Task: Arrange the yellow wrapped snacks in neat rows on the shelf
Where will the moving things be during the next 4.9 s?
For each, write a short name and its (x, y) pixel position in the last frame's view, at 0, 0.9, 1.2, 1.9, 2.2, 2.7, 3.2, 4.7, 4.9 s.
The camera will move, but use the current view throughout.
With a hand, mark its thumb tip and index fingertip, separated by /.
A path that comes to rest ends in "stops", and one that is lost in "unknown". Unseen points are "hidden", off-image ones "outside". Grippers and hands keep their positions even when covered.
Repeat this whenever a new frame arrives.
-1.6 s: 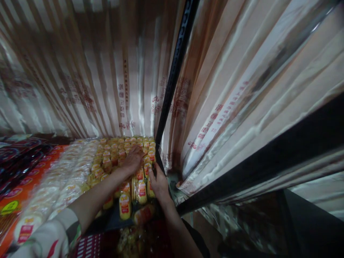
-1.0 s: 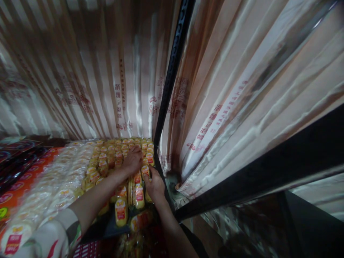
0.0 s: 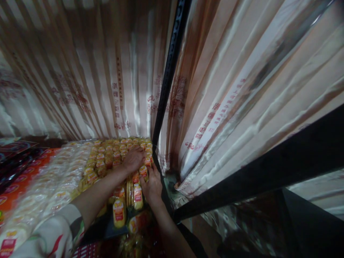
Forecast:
yellow wrapped snack: (146, 194) (146, 194) (146, 194) (146, 194) (146, 194) (147, 190) (149, 186) (156, 152) (156, 152)
left hand: (144, 157)/(144, 160) (143, 157)/(144, 159) (142, 166)/(141, 166) (142, 165)/(141, 165) (136, 167)/(139, 163) outside/(132, 256) (138, 206)/(141, 193) (155, 150)/(157, 149) (155, 148)/(157, 147)
right hand: (142, 176)/(146, 167) (141, 175)/(144, 167) (142, 175)/(144, 167) (142, 174)/(147, 159) (142, 174)/(151, 159) (146, 193)/(152, 181) (149, 192)/(159, 178) (151, 174)/(157, 160) (151, 174)/(155, 161)

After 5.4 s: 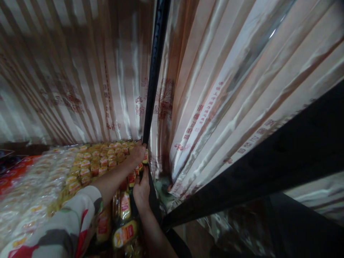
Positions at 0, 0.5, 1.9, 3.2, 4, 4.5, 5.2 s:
yellow wrapped snack: (125, 234) (125, 234) (138, 206) (148, 157) (147, 158) (145, 159) (143, 166)
left hand: (143, 149)/(146, 148) (136, 198)/(138, 199) (132, 209)/(140, 204) (146, 160)/(150, 160) (144, 156)/(147, 158) (143, 156)/(146, 157) (117, 235)/(125, 218)
right hand: (140, 178)/(144, 166) (143, 181)/(145, 168) (138, 210)/(140, 196) (143, 183)/(147, 168) (141, 183)/(143, 167) (141, 182)/(143, 167) (137, 197)/(136, 187)

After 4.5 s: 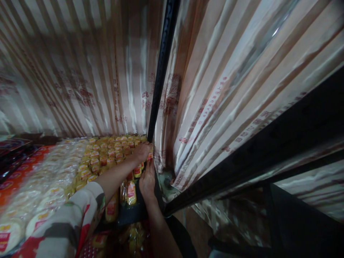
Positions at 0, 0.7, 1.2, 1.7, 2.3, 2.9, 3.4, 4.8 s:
yellow wrapped snack: (131, 193) (131, 193) (130, 193) (130, 194) (143, 184) (149, 166) (149, 160) (147, 165)
yellow wrapped snack: (124, 192) (124, 192) (124, 192) (124, 192) (126, 187) (128, 188) stops
left hand: (149, 150)/(152, 150) (125, 215)/(132, 203) (124, 221)/(130, 202) (122, 218)/(128, 199) (124, 208)/(128, 195) (141, 170)/(146, 166) (143, 158)/(147, 158) (127, 249)/(137, 239)
right hand: (146, 174)/(148, 160) (142, 186)/(142, 177) (132, 203)/(137, 186) (132, 201)/(139, 184) (143, 192)/(149, 179) (150, 175)/(154, 164) (149, 170)/(152, 160) (145, 182)/(150, 170)

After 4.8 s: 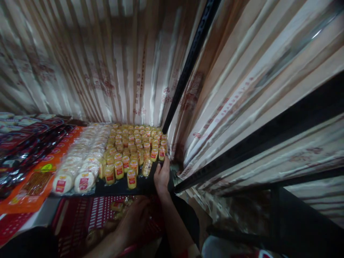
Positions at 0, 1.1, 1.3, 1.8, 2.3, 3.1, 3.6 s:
yellow wrapped snack: (147, 168) (153, 168) (153, 168) (153, 167) (163, 159) stops
left hand: (146, 209)/(153, 205) (145, 187)/(149, 174) (147, 182)/(150, 169) (151, 173)/(152, 170) (159, 165)/(160, 163) (158, 167)/(162, 164) (158, 172)/(160, 169)
right hand: (161, 165)/(165, 156) (156, 174)/(154, 168) (157, 173)/(154, 169) (159, 171)/(156, 169) (163, 168)/(167, 159) (162, 166)/(165, 157) (162, 171)/(166, 160)

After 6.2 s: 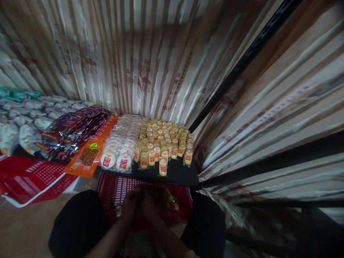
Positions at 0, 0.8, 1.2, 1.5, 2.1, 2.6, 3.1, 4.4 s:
yellow wrapped snack: (138, 191) (141, 172) (142, 166) (143, 163) (142, 161) (143, 161) (142, 163) (145, 158)
left hand: (136, 195)/(139, 195) (139, 178)/(138, 173) (140, 170)/(140, 164) (141, 168)/(141, 162) (140, 169)/(144, 167) (139, 170)/(143, 166) (138, 171)/(142, 168) (143, 166)/(141, 155)
right hand: (143, 197)/(139, 192) (143, 178)/(144, 172) (145, 170)/(146, 166) (145, 167)/(147, 164) (146, 168)/(146, 165) (145, 167)/(146, 164) (145, 168)/(147, 166) (147, 160)/(152, 150)

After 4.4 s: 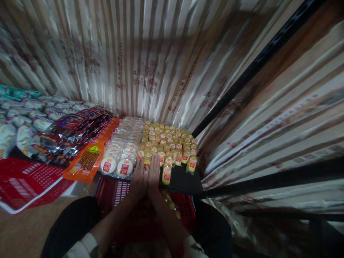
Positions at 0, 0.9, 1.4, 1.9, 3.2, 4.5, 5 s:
left hand: (145, 172)/(143, 160) (145, 174)/(145, 162) (144, 176)/(145, 167) (144, 178)/(146, 170) (154, 158)/(149, 147) stops
right hand: (149, 166)/(154, 156) (149, 165)/(153, 154) (150, 165)/(154, 155) (152, 170)/(154, 158) (155, 142)/(153, 136) (159, 141)/(157, 142) (160, 141)/(158, 141)

